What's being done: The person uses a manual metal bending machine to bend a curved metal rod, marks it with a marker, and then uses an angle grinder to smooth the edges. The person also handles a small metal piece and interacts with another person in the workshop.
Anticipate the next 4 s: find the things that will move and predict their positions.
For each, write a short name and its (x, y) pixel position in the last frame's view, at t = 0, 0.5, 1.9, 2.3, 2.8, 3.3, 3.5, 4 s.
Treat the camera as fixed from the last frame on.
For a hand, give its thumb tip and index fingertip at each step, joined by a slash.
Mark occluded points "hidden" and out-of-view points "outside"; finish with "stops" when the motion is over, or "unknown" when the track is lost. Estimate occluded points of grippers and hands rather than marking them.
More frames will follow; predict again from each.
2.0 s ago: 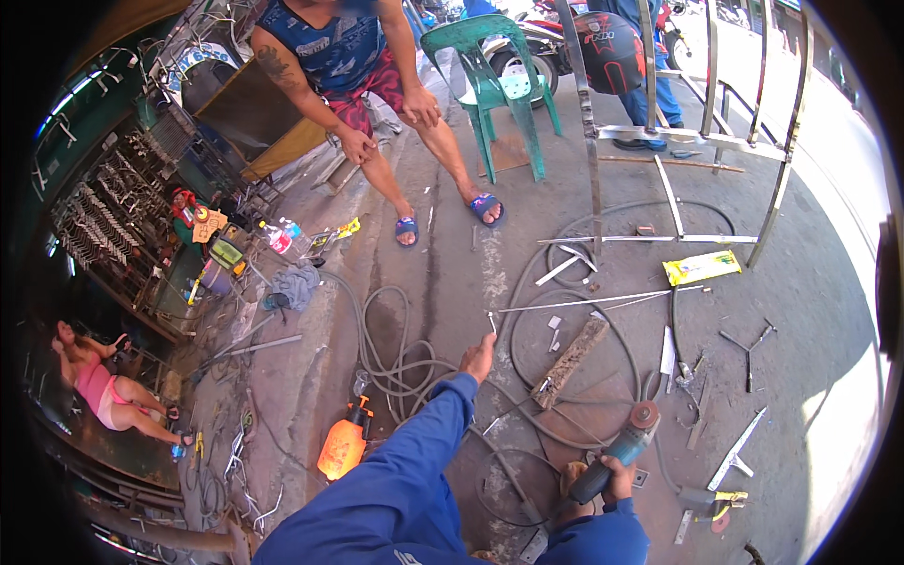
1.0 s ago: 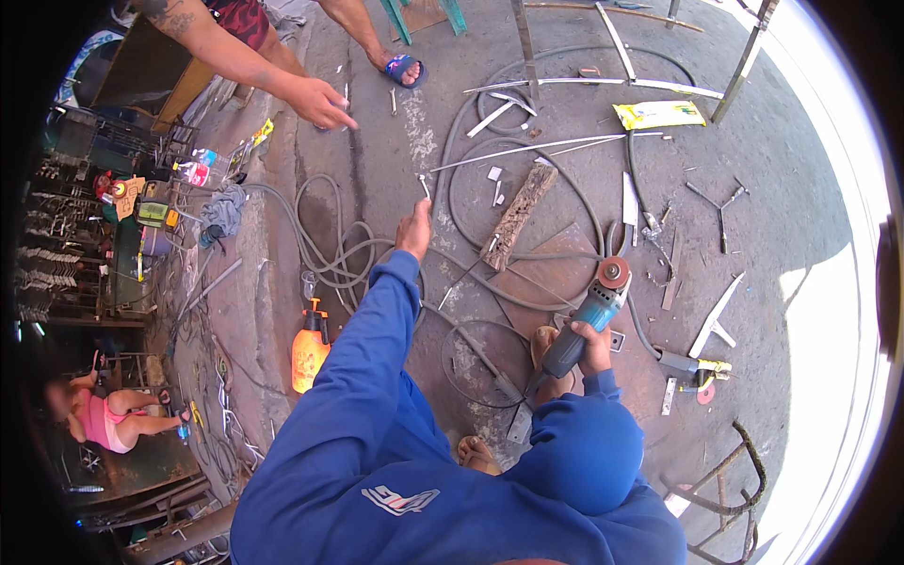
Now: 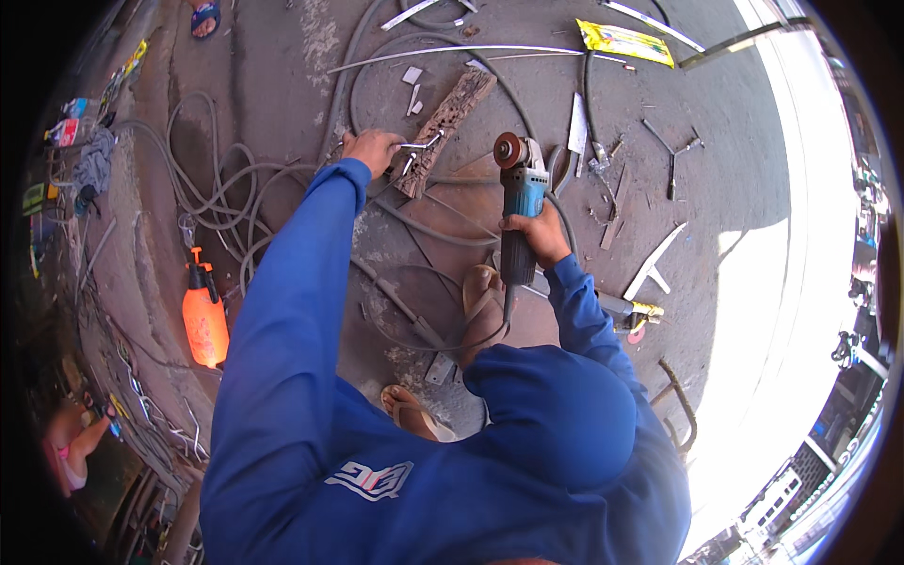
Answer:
teal angle grinder: (521, 205) (511, 175) stops
red abrasive disc: (507, 150) (470, 144) (462, 155) stops
right hand: (507, 224)/(516, 209) (507, 200)/(512, 175) (501, 203)/(508, 175) (498, 206)/(506, 182) (501, 206)/(509, 180) stops

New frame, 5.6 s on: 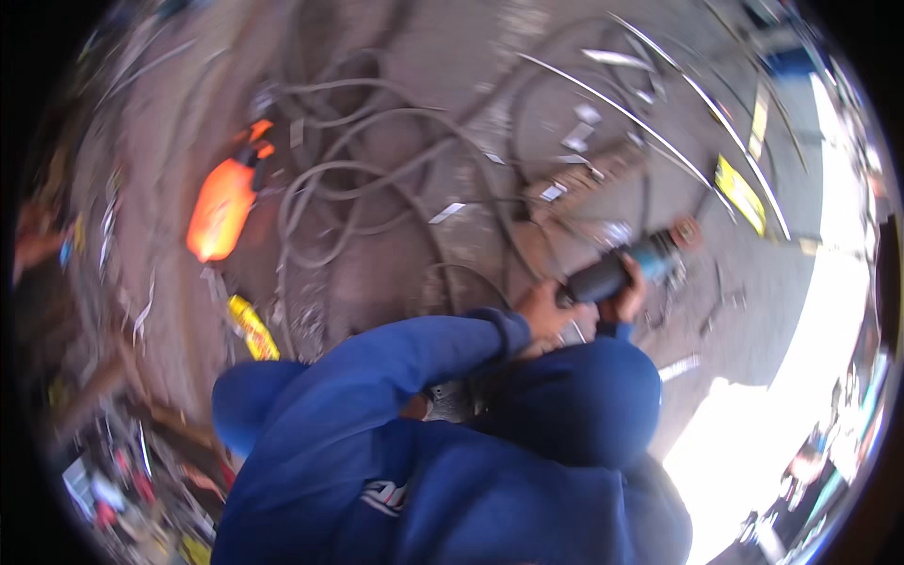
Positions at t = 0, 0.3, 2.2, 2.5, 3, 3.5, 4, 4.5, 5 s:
teal angle grinder: (630, 264) (619, 236) (618, 209) (619, 209) (637, 192) (342, 242) (288, 324) (269, 356) (279, 343)
red abrasive disc: (686, 232) (626, 183) (620, 163) (622, 164) (639, 149) (263, 109) (223, 260) (188, 333) hidden
left hand: (578, 309)/(566, 294) (531, 266)/(518, 251) (435, 239)/(423, 229) (431, 228)/(424, 216) (153, 205)/(183, 159) (170, 143)/(297, 88) (217, 301)/(261, 265) (232, 325)/(233, 295) (232, 329)/(251, 288)
right hand: (629, 260)/(621, 252) (603, 241)/(609, 240) (600, 215)/(618, 220) (600, 217)/(616, 221) (613, 207)/(630, 197) (401, 286)/(298, 243) (283, 357)/(304, 340) (188, 367)/(175, 341) (178, 302)/(231, 269)

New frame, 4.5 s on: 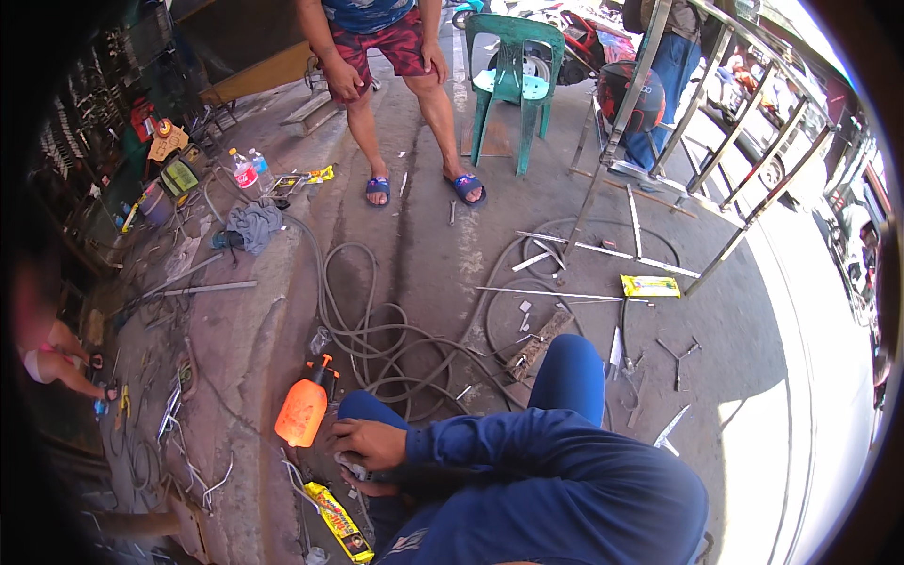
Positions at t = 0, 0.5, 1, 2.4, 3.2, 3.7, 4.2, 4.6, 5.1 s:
teal angle grinder: (379, 477) (387, 464) (391, 463) (401, 460) (400, 477) (405, 480) (395, 478) (400, 454) (408, 437)
red abrasive disc: (340, 444) hidden hidden hidden (364, 454) (364, 455) (349, 452) (367, 413) (500, 401)
left hand: (338, 474)/(337, 455) (352, 462)/(367, 435) (352, 459)/(371, 433) (364, 462)/(359, 450) (373, 487)/(385, 455) (359, 485)/(377, 456) (344, 459)/(375, 439) (348, 436)/(389, 422) (365, 416)/(401, 412)
right hand: (339, 462)/(326, 451) (328, 431)/(354, 423) (329, 424)/(349, 425) (349, 428)/(354, 425) (370, 431)/(362, 431) (370, 447)/(346, 438) (367, 452)/(339, 435) (364, 419)/(362, 394) (491, 392)/(497, 392)

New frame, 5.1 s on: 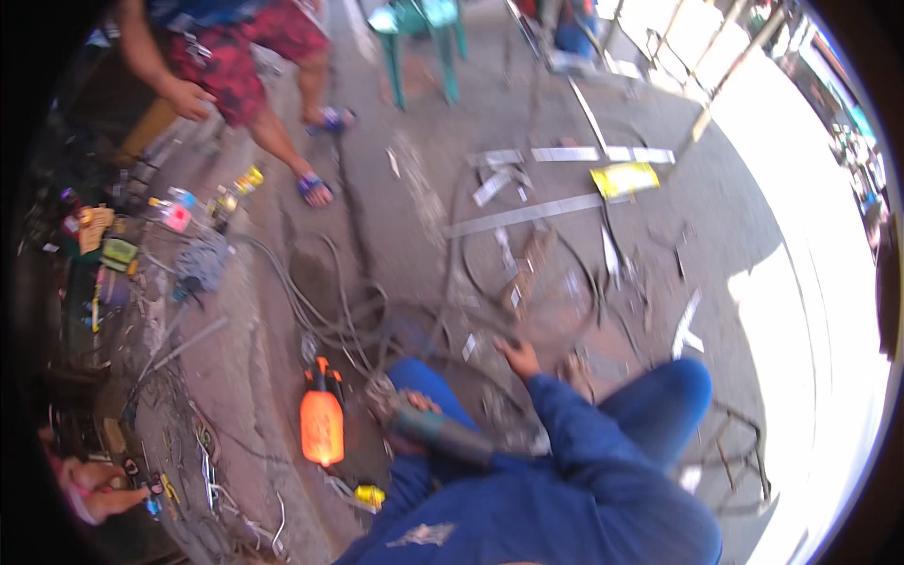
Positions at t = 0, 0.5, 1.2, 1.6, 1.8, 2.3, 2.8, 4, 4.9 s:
teal angle grinder: (427, 427) (423, 398) (565, 317) (553, 294) (558, 297) (539, 308) hidden hidden hidden
red abrasive disc: (507, 343) (473, 352) (529, 361) (529, 361) (529, 361) (529, 361) hidden hidden hidden
olive-brown polishing wheel: hidden hidden hidden hidden hidden hidden hidden (91, 224) (76, 203)
left hand: (377, 417)/(410, 399) (379, 382)/(407, 370) (508, 357)/(507, 356) (492, 382)/(487, 375) (502, 391)/(500, 382) (504, 439)/(498, 432) outside (130, 417)/(133, 411) (83, 336)/(90, 334)
right hand: (495, 338)/(501, 334) (457, 352)/(464, 352) (551, 323)/(572, 326) (542, 301)/(573, 299) (547, 296)/(578, 291) (528, 386)/(542, 364) (220, 413)/(239, 405) (84, 236)/(100, 219) (71, 218)/(81, 189)

